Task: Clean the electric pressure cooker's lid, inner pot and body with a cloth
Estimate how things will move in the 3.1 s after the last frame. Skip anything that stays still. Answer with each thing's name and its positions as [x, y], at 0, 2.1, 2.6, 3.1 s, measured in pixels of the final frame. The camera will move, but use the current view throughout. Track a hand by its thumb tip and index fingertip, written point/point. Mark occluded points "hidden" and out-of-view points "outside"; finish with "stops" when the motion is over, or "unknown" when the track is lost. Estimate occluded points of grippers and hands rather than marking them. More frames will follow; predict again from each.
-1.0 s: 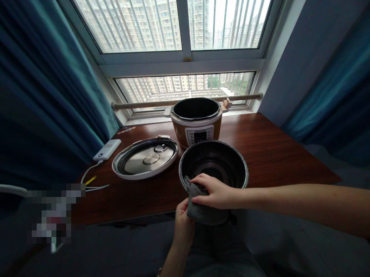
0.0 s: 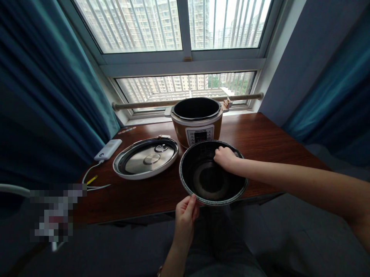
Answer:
gray cleaning cloth: [223, 166] [225, 190] [203, 193] [194, 193]
right hand: [220, 158]/[219, 160] [221, 191]/[220, 192] [201, 193]/[195, 191] [203, 203]/[195, 194]

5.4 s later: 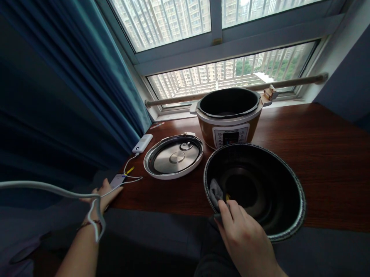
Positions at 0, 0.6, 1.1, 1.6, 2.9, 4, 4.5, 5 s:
gray cleaning cloth: [217, 197] [217, 196] [217, 197] [328, 192] outside hidden hidden outside
black inner pot: [253, 190] [253, 189] [257, 187] [262, 192] [333, 181] [359, 180] stops
round metal cooker lid: [174, 156] [174, 156] [174, 156] [174, 156] [174, 156] [174, 156] [173, 159] [190, 183]
right hand: [225, 215]/[219, 203] [224, 214]/[220, 202] [226, 218]/[219, 203] [336, 197]/[341, 180] outside unknown

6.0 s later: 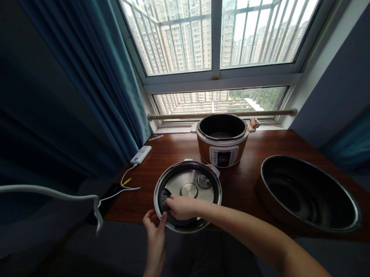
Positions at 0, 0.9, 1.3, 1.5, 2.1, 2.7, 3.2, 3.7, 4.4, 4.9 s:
gray cleaning cloth: [169, 205] [203, 200] [207, 197] [208, 188] [186, 172] [154, 210] [159, 208] [194, 224] [210, 209] [210, 207]
left hand: [164, 210]/[155, 210] [165, 209]/[155, 209] [166, 210]/[155, 208] [167, 209]/[155, 208] [166, 209]/[155, 207] [164, 210]/[152, 207] [156, 212]/[154, 207] [160, 211]/[155, 207] [162, 211]/[156, 208] [163, 214]/[156, 209]
right hand: [169, 212]/[168, 207] [207, 193]/[207, 192] [208, 189]/[209, 189] [211, 181]/[211, 181] [188, 168]/[189, 168] [165, 204]/[160, 207] [171, 208]/[167, 211] [201, 220]/[200, 222] [217, 207]/[215, 208] [219, 204]/[217, 208]

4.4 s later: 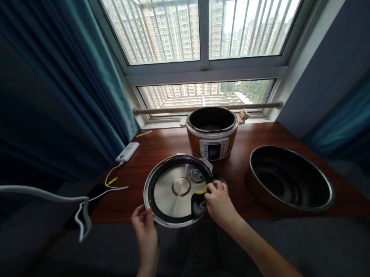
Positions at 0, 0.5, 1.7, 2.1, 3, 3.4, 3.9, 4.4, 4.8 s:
gray cleaning cloth: [201, 202] [201, 200] [203, 182] [202, 181] [201, 180] [188, 211] [192, 217] [208, 197] [191, 213]
right hand: [207, 199]/[206, 200] [210, 196]/[208, 200] [210, 175]/[209, 177] [209, 172]/[207, 173] [210, 175]/[208, 176] [194, 216]/[196, 218] [203, 215]/[201, 221] [218, 193]/[214, 197] [200, 212]/[200, 219]

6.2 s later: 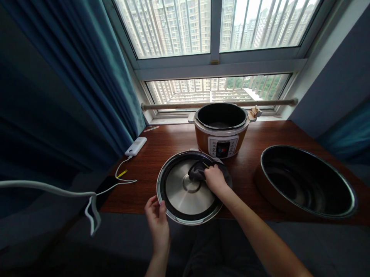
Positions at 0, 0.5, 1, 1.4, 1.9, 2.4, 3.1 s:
gray cleaning cloth: [199, 172] [198, 179] [186, 203] [202, 179] [172, 190] [197, 169] [234, 200]
left hand: [163, 202]/[156, 197] [165, 202]/[157, 198] [163, 202]/[157, 197] [164, 203]/[157, 198] [166, 204]/[159, 199] [165, 203]/[158, 198] [166, 200]/[165, 197]
right hand: [210, 173]/[208, 175] [206, 179]/[203, 178] [195, 204]/[192, 201] [211, 182]/[208, 181] [176, 194]/[174, 190] [201, 170]/[200, 170] [224, 187]/[229, 199]

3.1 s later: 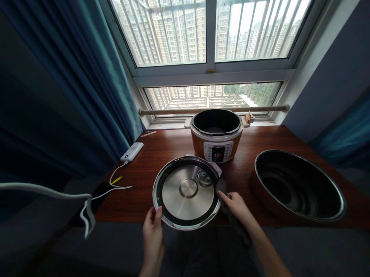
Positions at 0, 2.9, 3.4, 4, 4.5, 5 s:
gray cleaning cloth: [229, 206] [258, 137] [267, 155] [274, 160] [297, 139] [235, 167]
round metal cooker lid: [187, 192] [156, 169] stops
gold and white pressure cooker body: [216, 135] [218, 144] [219, 161] stops
right hand: [220, 193]/[225, 205] [250, 128]/[250, 129] [254, 141]/[256, 143] [257, 142]/[259, 151] [297, 120]/[291, 123] [237, 161]/[245, 170]

